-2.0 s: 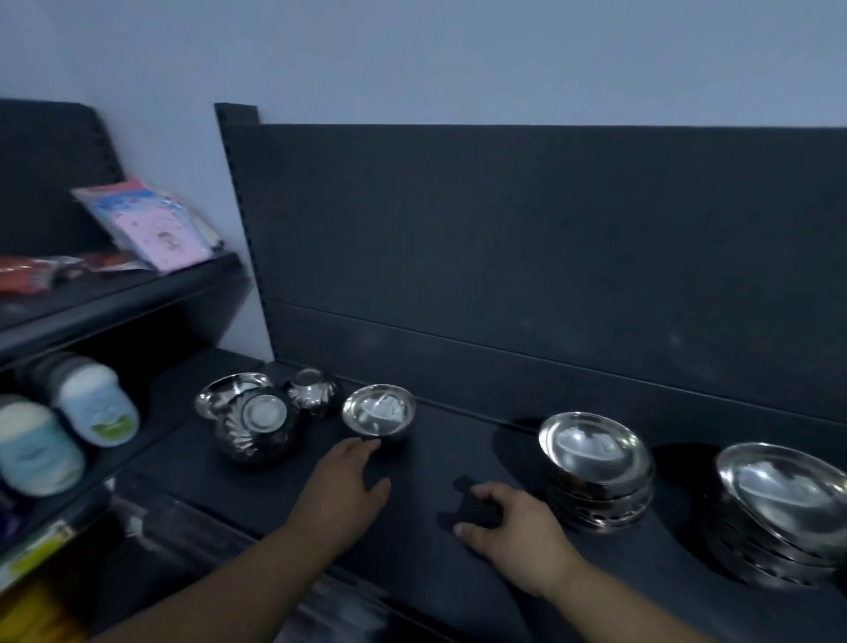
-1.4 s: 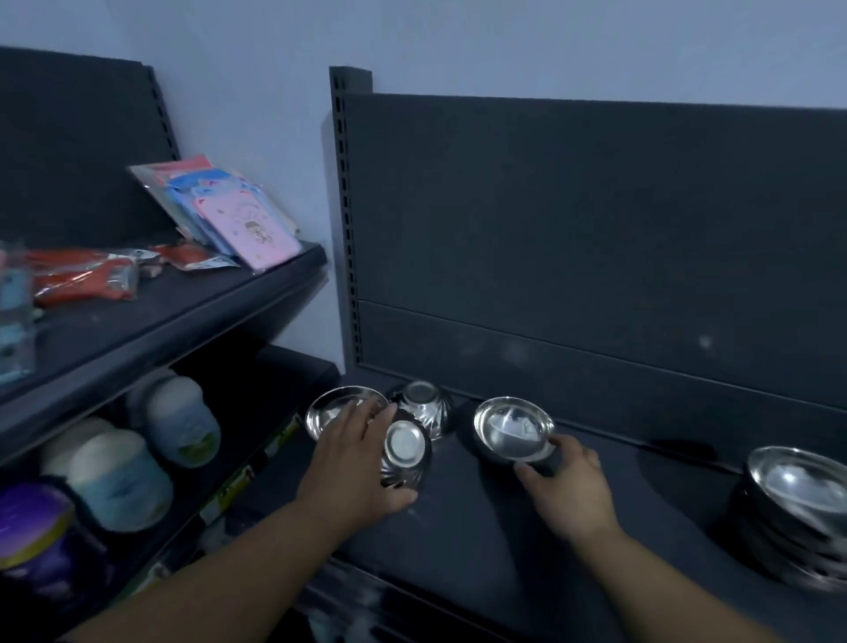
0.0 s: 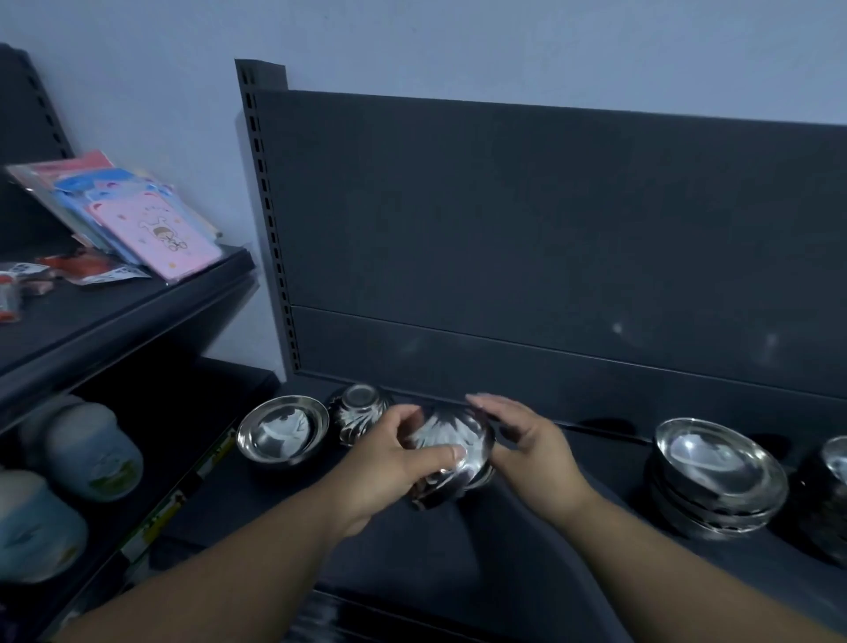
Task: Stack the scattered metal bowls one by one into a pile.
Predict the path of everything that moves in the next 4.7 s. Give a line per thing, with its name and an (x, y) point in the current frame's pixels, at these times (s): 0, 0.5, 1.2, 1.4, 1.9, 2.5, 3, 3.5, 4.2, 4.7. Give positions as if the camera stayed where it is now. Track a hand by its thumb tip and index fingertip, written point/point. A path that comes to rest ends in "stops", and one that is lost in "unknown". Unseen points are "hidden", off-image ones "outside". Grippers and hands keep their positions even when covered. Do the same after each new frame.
steel bowl: (449, 455) (437, 438) (461, 443) (462, 444) (453, 470) stops
steel bowl: (282, 431) (285, 428) (313, 399) (383, 405) (458, 423) (452, 437) stops
steel bowl: (359, 411) (359, 411) (359, 411) (359, 411) (359, 411) (367, 406) (366, 417) (406, 360) (469, 397) (453, 415)
left hand: (463, 452)/(435, 414) (279, 444)/(235, 424) (300, 418)/(300, 413) (355, 421)/(358, 406) (419, 420)/(432, 423) (386, 421)/(341, 377) (385, 448)/(345, 391) (419, 368)/(382, 351) (419, 388)/(426, 401) (426, 426)/(417, 403)
right hand: (477, 447)/(464, 401) (469, 426)/(472, 437) (491, 427)/(503, 456) (490, 429)/(505, 459) (503, 424)/(509, 458) (508, 419)/(504, 449) (503, 423)/(497, 450) (502, 404)/(507, 403) (507, 395)/(507, 421) (483, 396)/(492, 414)

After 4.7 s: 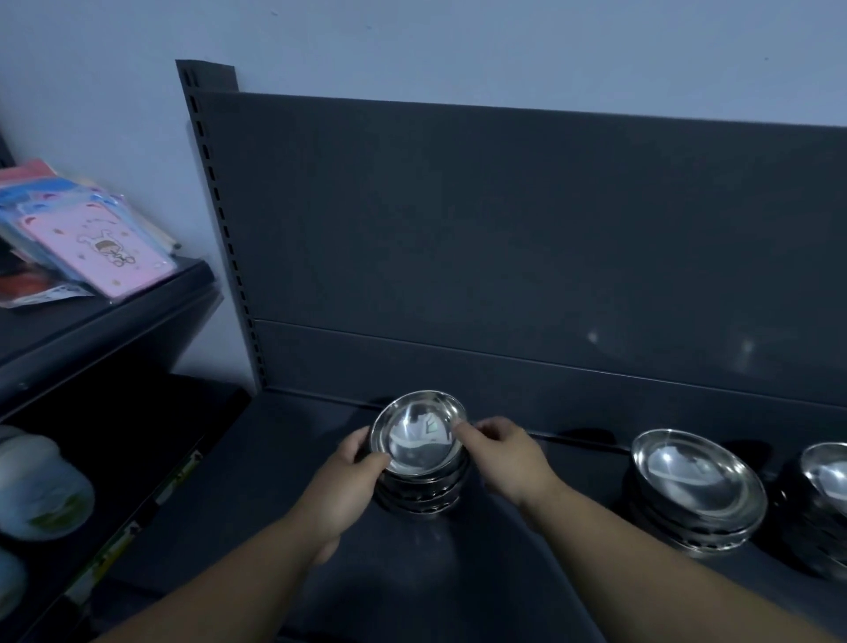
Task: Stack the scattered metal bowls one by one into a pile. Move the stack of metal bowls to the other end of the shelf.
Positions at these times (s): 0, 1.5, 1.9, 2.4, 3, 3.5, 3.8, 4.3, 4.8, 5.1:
steel bowl: (421, 506) hidden hidden hidden hidden outside outside hidden hidden hidden
steel bowl: (421, 496) hidden hidden hidden hidden outside outside hidden hidden hidden
steel bowl: (421, 484) hidden hidden hidden hidden hidden outside hidden hidden hidden
steel bowl: (421, 435) hidden hidden hidden hidden outside outside outside outside outside

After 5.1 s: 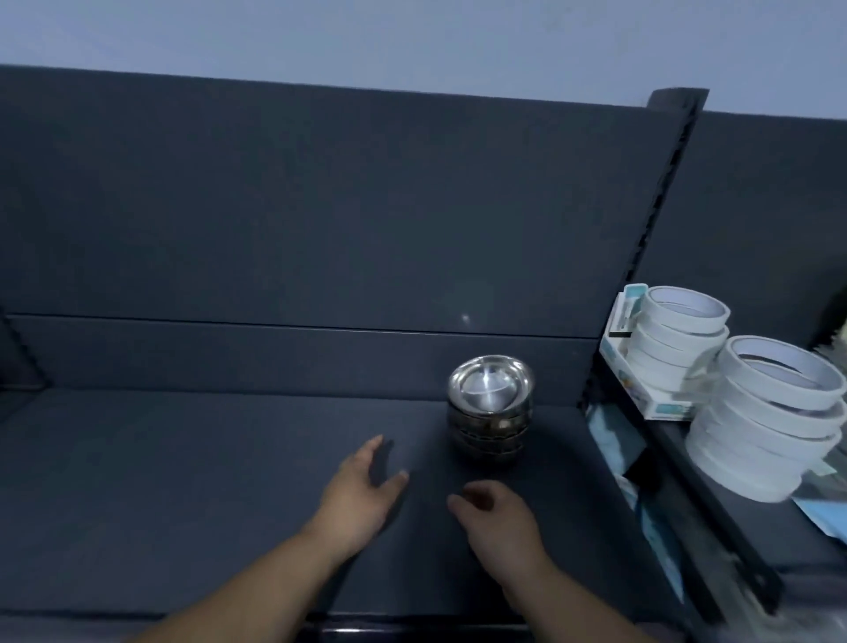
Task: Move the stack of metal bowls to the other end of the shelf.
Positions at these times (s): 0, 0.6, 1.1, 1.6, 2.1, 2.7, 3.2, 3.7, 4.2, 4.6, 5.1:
left hand: (407, 467)/(380, 432) outside outside outside outside outside outside outside unknown
right hand: (445, 501)/(458, 493) outside outside outside outside outside outside outside unknown

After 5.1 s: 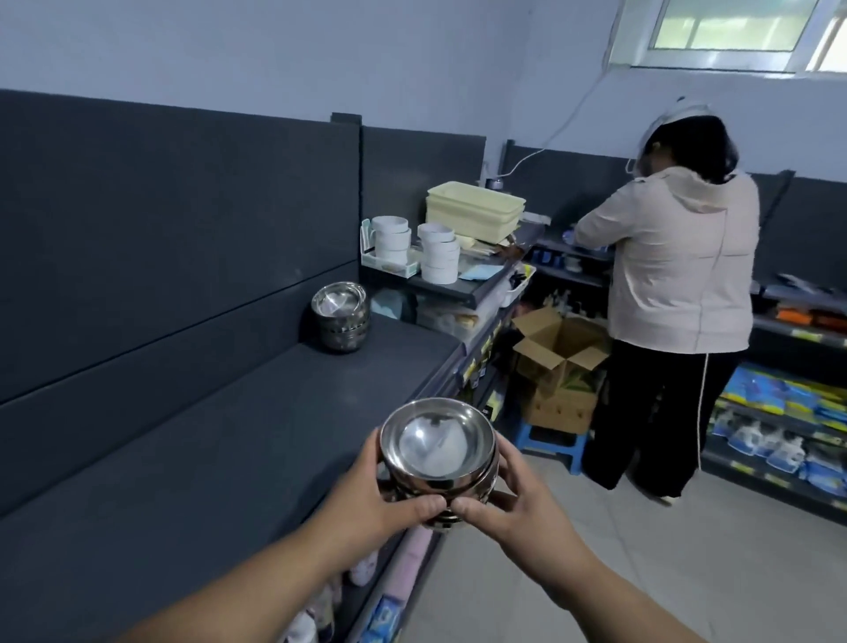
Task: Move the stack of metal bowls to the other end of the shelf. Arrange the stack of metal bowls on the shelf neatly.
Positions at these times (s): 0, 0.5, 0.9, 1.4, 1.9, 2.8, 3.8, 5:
stack of steel bowls: (438, 457) (396, 355) (324, 354) (290, 344) stops
left hand: (442, 507)/(415, 435) (418, 379)/(373, 345) (351, 370)/(298, 348) (308, 361)/(262, 342) (324, 421)/(266, 417) unknown
right hand: (450, 511)/(481, 426) (418, 373)/(418, 338) (350, 372)/(343, 345) (312, 374)/(305, 334) (351, 404)/(330, 380) unknown

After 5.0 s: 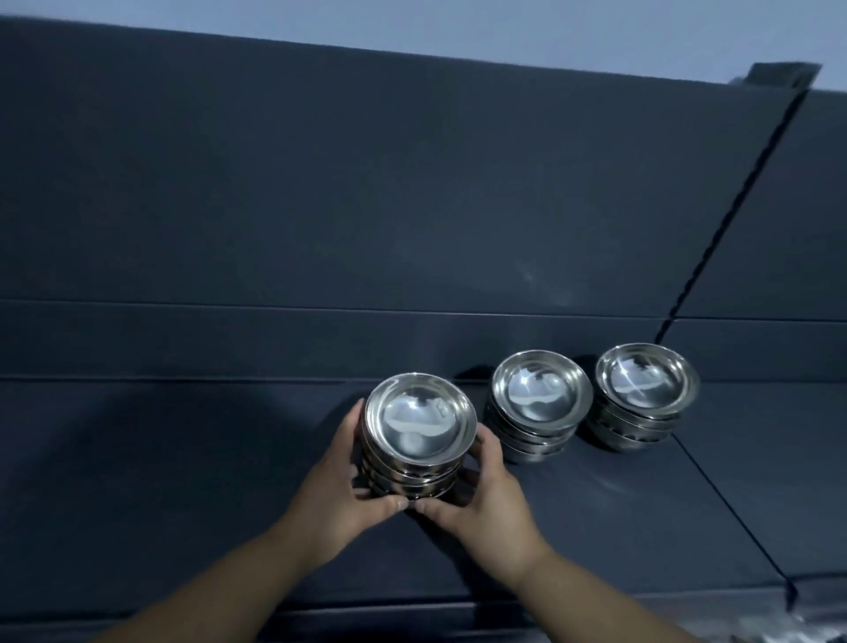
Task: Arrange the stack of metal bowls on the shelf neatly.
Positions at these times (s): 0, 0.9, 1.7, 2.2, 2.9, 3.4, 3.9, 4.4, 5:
stack of steel bowls: (417, 435) outside outside outside outside outside outside stops
left hand: (409, 508)/(379, 400) outside outside outside outside outside outside outside outside
right hand: (415, 509)/(457, 423) outside outside outside outside outside outside outside outside

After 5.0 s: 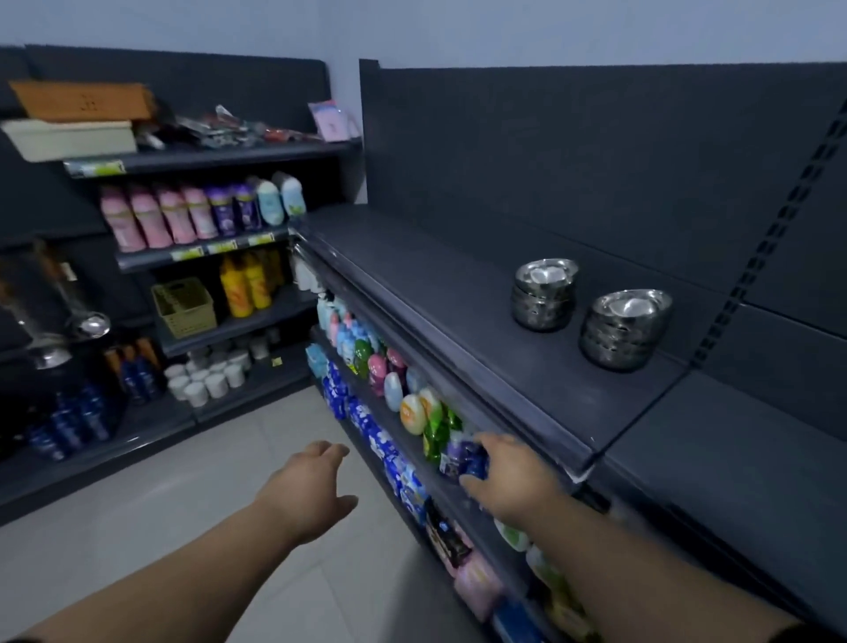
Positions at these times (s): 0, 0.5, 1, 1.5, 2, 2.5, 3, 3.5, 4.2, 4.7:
stack of steel bowls: (544, 293) (544, 293) (541, 284) (531, 287) (609, 398) outside outside outside outside hidden
left hand: (361, 490)/(348, 438) (451, 334)/(451, 308) (508, 304)/(525, 269) (509, 305)/(524, 267) (572, 430)/(604, 361) outside outside outside outside (491, 534)/(472, 464)
right hand: (462, 473)/(474, 440) (508, 339)/(554, 320) (517, 309)/(567, 286) (515, 324)/(563, 292) (578, 441)/(677, 419) outside outside outside outside (615, 588)/(641, 538)

